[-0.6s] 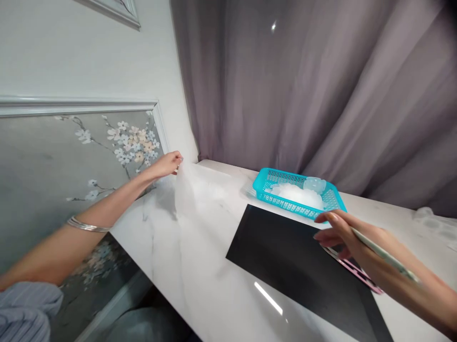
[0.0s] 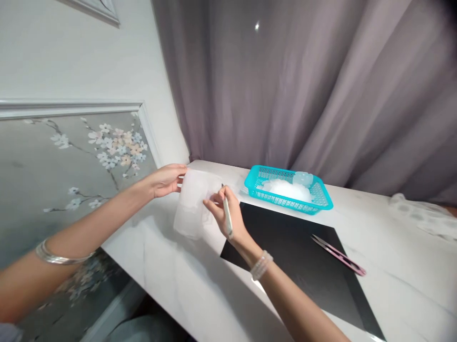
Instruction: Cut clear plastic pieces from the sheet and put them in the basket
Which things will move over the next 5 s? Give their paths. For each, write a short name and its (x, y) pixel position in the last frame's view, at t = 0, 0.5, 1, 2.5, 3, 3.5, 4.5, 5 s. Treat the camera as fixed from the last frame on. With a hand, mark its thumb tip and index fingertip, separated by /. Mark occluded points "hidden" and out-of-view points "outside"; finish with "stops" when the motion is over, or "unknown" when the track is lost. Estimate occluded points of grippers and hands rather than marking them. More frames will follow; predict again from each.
white craft knife: (227, 213) (207, 161) (278, 147) (362, 193) (418, 213) (359, 219) (302, 225) (329, 280)
clear molded plastic strip: (196, 201) (194, 181) (273, 213) (322, 219) (330, 266) (305, 279) (274, 251) (266, 258)
large clear molded plastic sheet: (177, 220) (164, 218) (182, 228) (195, 218) (195, 239) (194, 265) (212, 259) (201, 257)
right hand: (203, 199)/(220, 200) (199, 132)/(211, 147) (238, 117)/(277, 129) (336, 165)/(358, 187) (349, 193)/(376, 216) (297, 234)/(308, 245) (289, 211)/(289, 221) (315, 250)/(320, 261)

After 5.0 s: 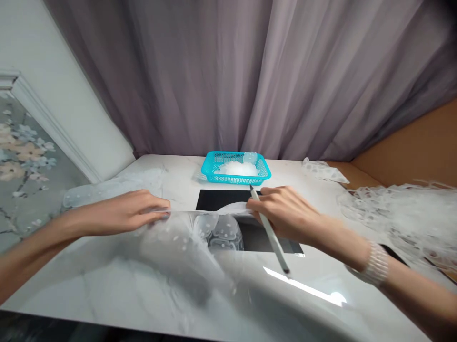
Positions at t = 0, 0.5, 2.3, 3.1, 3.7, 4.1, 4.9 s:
white craft knife: (269, 231) (322, 215) (254, 219) (200, 254) (211, 204) (238, 201) (313, 215)
pink thread snips: (289, 212) (289, 212) (289, 212) (289, 212) (289, 212) (289, 212) (305, 207)
clear molded plastic strip: (225, 233) (267, 245) (245, 246) (243, 244) (241, 234) (231, 234) (341, 145)
large clear molded plastic sheet: (158, 258) (130, 265) (110, 249) (128, 215) (150, 204) stops
right hand: (259, 213)/(263, 219) (287, 224)/(296, 233) (253, 208)/(257, 218) (193, 227)/(196, 233) (219, 193)/(217, 189) (235, 190)/(239, 193) (321, 212)/(314, 209)

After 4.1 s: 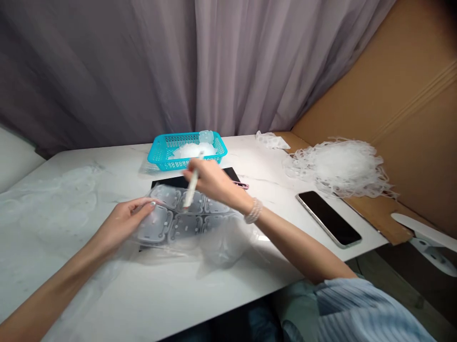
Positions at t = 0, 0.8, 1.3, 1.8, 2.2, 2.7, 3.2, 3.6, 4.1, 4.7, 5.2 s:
white craft knife: (191, 186) (265, 182) (282, 169) (267, 166) (230, 180) (222, 186) (216, 204) (204, 214) (313, 165) (255, 166) (239, 181)
pink thread snips: (241, 185) (257, 176) (263, 173) (260, 173) stops
clear molded plastic strip: (191, 220) (272, 107) (181, 212) (177, 225) (177, 225) (177, 225) (177, 225) (177, 225) (184, 216) (174, 220) (174, 220)
clear square plastic piece: hidden hidden (219, 187) (217, 187) (217, 187) (217, 187) (217, 187) (217, 187) (296, 160) (227, 184) (208, 188)
left hand: (159, 202)/(161, 203) (235, 6)/(266, 36) (144, 207)/(139, 200) (149, 216)/(142, 199) (206, 208)/(208, 192) (206, 208)/(207, 196) (206, 209)/(206, 193) (202, 209)/(207, 196) (202, 209)/(208, 192) (199, 181)/(211, 178) (182, 176)/(208, 177)
right hand: (185, 174)/(191, 177) (270, 178)/(265, 177) (282, 161)/(282, 167) (242, 159)/(239, 164) (208, 180)/(211, 188) (206, 184)/(208, 194) (204, 192)/(201, 196) (204, 196)/(198, 189) (288, 153)/(285, 152) (240, 157)/(232, 156) (234, 162)/(210, 166)

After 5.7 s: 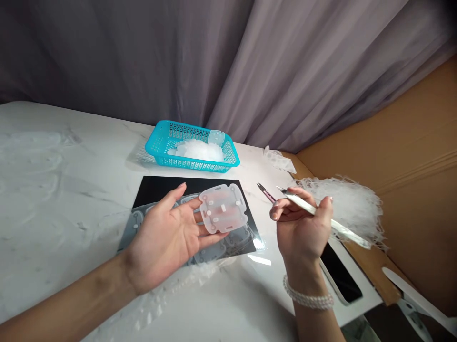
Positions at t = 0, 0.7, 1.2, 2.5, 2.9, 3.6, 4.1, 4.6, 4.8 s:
white craft knife: (325, 219) (327, 219) (300, 210) (267, 221) (261, 226) (252, 244) (236, 247) (353, 212) (366, 220)
clear molded plastic strip: (161, 236) (161, 236) (161, 236) (178, 232) stops
clear square plastic piece: (223, 209) (220, 212) (201, 145) hidden hidden hidden hidden hidden hidden
clear square plastic piece: (235, 232) (235, 232) (235, 232) (235, 232) (235, 232) (235, 232) (235, 232) (294, 190) (304, 195)
left hand: (193, 183)/(224, 190) (194, 188)/(224, 195) (214, 132)/(207, 125) (226, 242)/(233, 226) (224, 242)/(234, 224) (224, 239)/(230, 222) (217, 240)/(226, 221) (219, 238)/(230, 218) (221, 239)/(231, 219)
right hand: (328, 195)/(289, 192) (328, 192)/(291, 195) (300, 185)/(266, 193) (245, 208)/(237, 208) (238, 215)/(231, 218) (235, 223)/(227, 225) (231, 218)/(222, 215) (318, 191)/(320, 188) (322, 193)/(327, 188)

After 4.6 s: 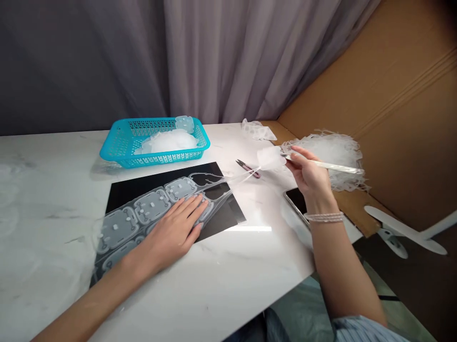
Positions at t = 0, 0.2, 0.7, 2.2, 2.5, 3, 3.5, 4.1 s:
white craft knife: (325, 164) (335, 169) (292, 171) (216, 228) (237, 201) (242, 210) (232, 217) (260, 222)
clear square plastic piece: (270, 159) (277, 160) (189, 207) (185, 211) (176, 206) (178, 200) (191, 220) (174, 198)
left hand: (200, 222)/(209, 202) (201, 223)/(209, 202) (192, 181)/(206, 179) (187, 208)/(194, 213) (201, 205)/(198, 207) (197, 202)/(198, 202) (197, 221)/(208, 212) (190, 188)/(194, 190)
right hand: (291, 153)/(293, 149) (292, 154)/(297, 148) (268, 136)/(214, 164) (205, 206)/(209, 210) (225, 189)/(230, 192) (205, 203)/(223, 202) (216, 203)/(225, 202) (204, 202)/(244, 215)

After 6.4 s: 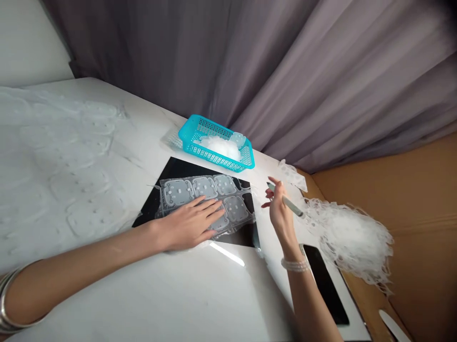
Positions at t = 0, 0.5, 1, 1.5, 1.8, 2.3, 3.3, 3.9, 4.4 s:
white craft knife: (286, 199) (255, 226) (253, 242) (240, 237) (232, 248) (374, 248) (284, 220) (303, 229) (308, 232)
clear molded plastic strip: (200, 204) (196, 202) (196, 201) (196, 201) (196, 201) (197, 201) (192, 195) stops
clear square plastic piece: (235, 209) (234, 205) (234, 205) (234, 205) (234, 205) (329, 234) (238, 205) (242, 214) (246, 216)
left hand: (218, 231)/(228, 212) (217, 231)/(226, 215) (216, 231)/(226, 214) (220, 230)/(223, 213) (220, 231)/(225, 212) (217, 231)/(225, 215) (214, 192)/(237, 193) (217, 206)/(232, 196) (222, 211)/(234, 199)
right hand: (276, 182)/(266, 179) (233, 210)/(228, 212) (235, 222)/(228, 219) (228, 214)/(221, 206) (225, 219)/(219, 206) (338, 217)/(340, 217) (293, 195)/(248, 196) (259, 207)/(279, 219) (262, 209)/(284, 221)

